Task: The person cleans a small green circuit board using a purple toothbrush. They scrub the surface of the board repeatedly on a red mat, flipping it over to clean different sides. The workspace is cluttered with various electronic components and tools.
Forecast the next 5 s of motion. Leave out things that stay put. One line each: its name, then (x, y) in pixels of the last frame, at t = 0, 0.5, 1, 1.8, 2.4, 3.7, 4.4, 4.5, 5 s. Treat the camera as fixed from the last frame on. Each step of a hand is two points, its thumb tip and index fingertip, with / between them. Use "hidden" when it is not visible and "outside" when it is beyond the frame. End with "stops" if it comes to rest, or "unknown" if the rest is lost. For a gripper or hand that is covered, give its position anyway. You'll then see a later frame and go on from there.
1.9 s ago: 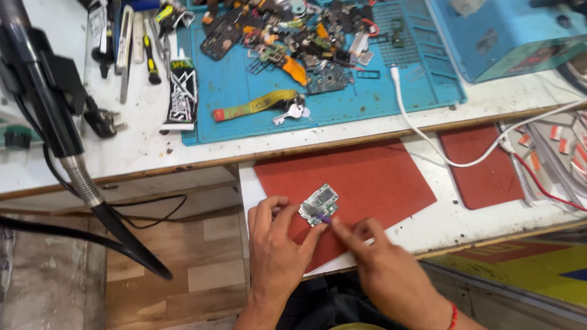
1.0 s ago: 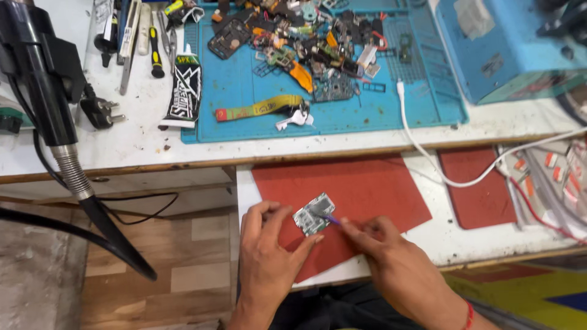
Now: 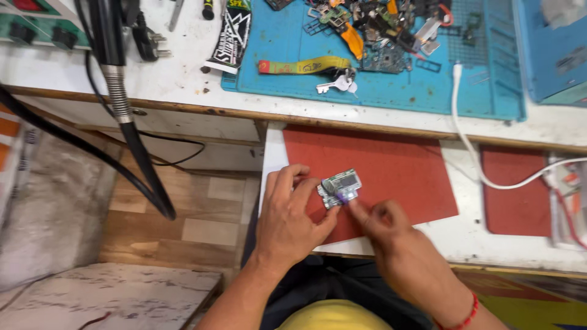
purple toothbrush: (341, 198) (338, 203) (350, 206) (343, 201) (354, 185) (335, 203) (337, 204) (351, 190) (355, 196)
left hand: (334, 210)/(318, 183) (334, 208)/(317, 176) (337, 212)/(316, 172) (340, 209)/(317, 187) (337, 211)/(311, 189) (329, 208)/(307, 169) (329, 211)/(312, 182) stops
right hand: (376, 238)/(351, 201) (376, 241)/(349, 201) (383, 241)/(356, 201) (380, 241)/(356, 204) (387, 225)/(367, 189) (376, 241)/(350, 204) (376, 235)/(351, 201) (384, 224)/(363, 191) (393, 235)/(365, 192)

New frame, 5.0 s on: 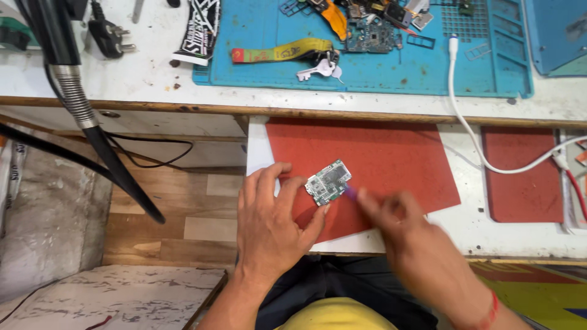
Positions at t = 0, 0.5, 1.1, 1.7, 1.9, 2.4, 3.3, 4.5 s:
purple toothbrush: (349, 192) (341, 203) (349, 194) (342, 202) (343, 195) (348, 206) (338, 200) (338, 185)
left hand: (323, 210)/(302, 181) (323, 209)/(301, 182) (322, 209)/(300, 182) (325, 207)/(306, 181) (328, 206)/(308, 179) (330, 211)/(304, 170) (327, 212)/(309, 182) (411, 250)/(397, 206)
right hand: (391, 233)/(359, 189) (389, 241)/(353, 198) (393, 230)/(361, 187) (388, 239)/(353, 201) (379, 226)/(355, 196) (393, 243)/(362, 204) (378, 236)/(346, 195) (368, 213)/(351, 189)

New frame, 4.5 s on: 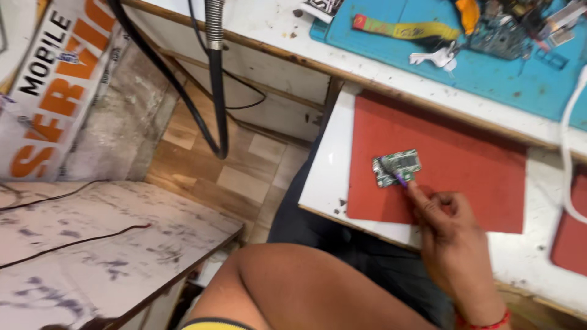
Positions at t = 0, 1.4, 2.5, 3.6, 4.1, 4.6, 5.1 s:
purple toothbrush: (401, 180) (427, 169) (416, 165) (416, 172) (402, 168) (389, 189) (411, 165)
left hand: (478, 256)/(478, 210) (388, 199)/(382, 149) (384, 187)/(380, 143) (385, 187)/(379, 139) (384, 187)/(381, 146) stops
right hand: (422, 216)/(413, 187) (450, 215)/(440, 175) (439, 212)/(428, 168) (442, 222)/(425, 173) (428, 222)/(415, 174) (426, 233)/(401, 190) (453, 218)/(425, 162)

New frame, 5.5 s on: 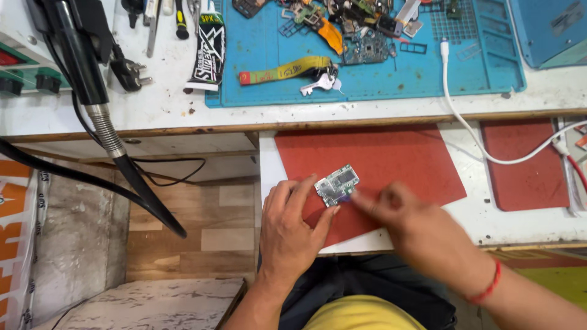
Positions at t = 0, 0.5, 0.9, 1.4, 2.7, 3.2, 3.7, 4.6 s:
purple toothbrush: (345, 196) (351, 178) (347, 206) (338, 206) (351, 184) (353, 197) (347, 202) (335, 193)
right hand: (396, 225)/(352, 191) (396, 206)/(362, 172) (399, 235)/(356, 196) (393, 239)/(348, 203) (391, 223)/(359, 181) (400, 235)/(362, 194) (390, 236)/(357, 200) (378, 220)/(344, 191)

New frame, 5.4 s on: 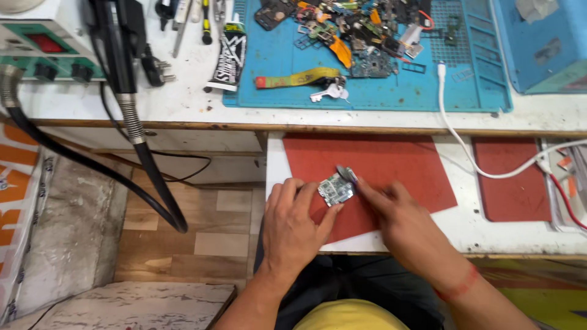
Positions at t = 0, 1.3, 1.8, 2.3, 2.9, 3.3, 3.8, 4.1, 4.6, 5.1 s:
purple toothbrush: (352, 180) (336, 189) (340, 188) (347, 173) (328, 201) (360, 173) (351, 177) (339, 188) (341, 187) (339, 193)
left hand: (338, 208)/(317, 186) (331, 205)/(318, 173) (332, 206)/(318, 176) (334, 206)/(320, 176) (331, 206)/(318, 174) (335, 210)/(322, 177) (335, 211)/(322, 178) (333, 210)/(321, 177) stops
right hand: (386, 213)/(359, 177) (375, 226)/(342, 187) (383, 216)/(347, 182) (380, 203)/(357, 170) (365, 231)/(339, 202) (389, 204)/(369, 170) (386, 214)/(360, 176) (377, 222)/(347, 187) (381, 217)/(350, 186) (388, 215)/(342, 189)

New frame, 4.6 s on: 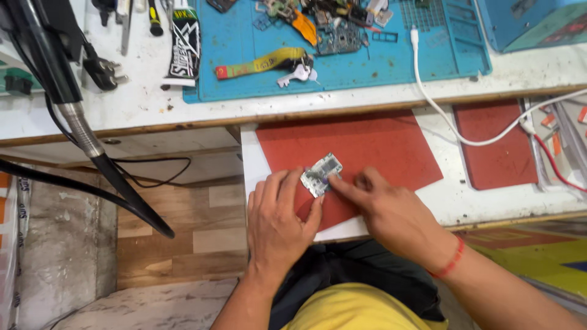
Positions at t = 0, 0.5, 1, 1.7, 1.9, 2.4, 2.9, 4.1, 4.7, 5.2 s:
small green circuit board: (322, 174) (322, 171) (323, 172) (332, 166) (343, 145) (332, 158) (305, 174) stops
purple toothbrush: (326, 178) (324, 184) (332, 183) (322, 191) (342, 170) (375, 153) (310, 194) (311, 186) (318, 192) (321, 188)
left hand: (319, 200)/(300, 169) (318, 196)/(299, 170) (318, 198)/(290, 164) (326, 198)/(301, 166) (332, 200)/(305, 162) (338, 173)/(315, 160) (311, 203)/(288, 181) (310, 200)/(284, 184) (307, 202)/(284, 189) (311, 206)/(286, 190)
right hand: (369, 205)/(335, 176) (376, 202)/(327, 180) (377, 207)/(334, 179) (363, 215)/(329, 188) (378, 198)/(347, 167) (395, 182)/(382, 155) (353, 215)/(317, 192) (358, 199)/(313, 178) (362, 207)/(323, 186) (368, 208)/(326, 180)

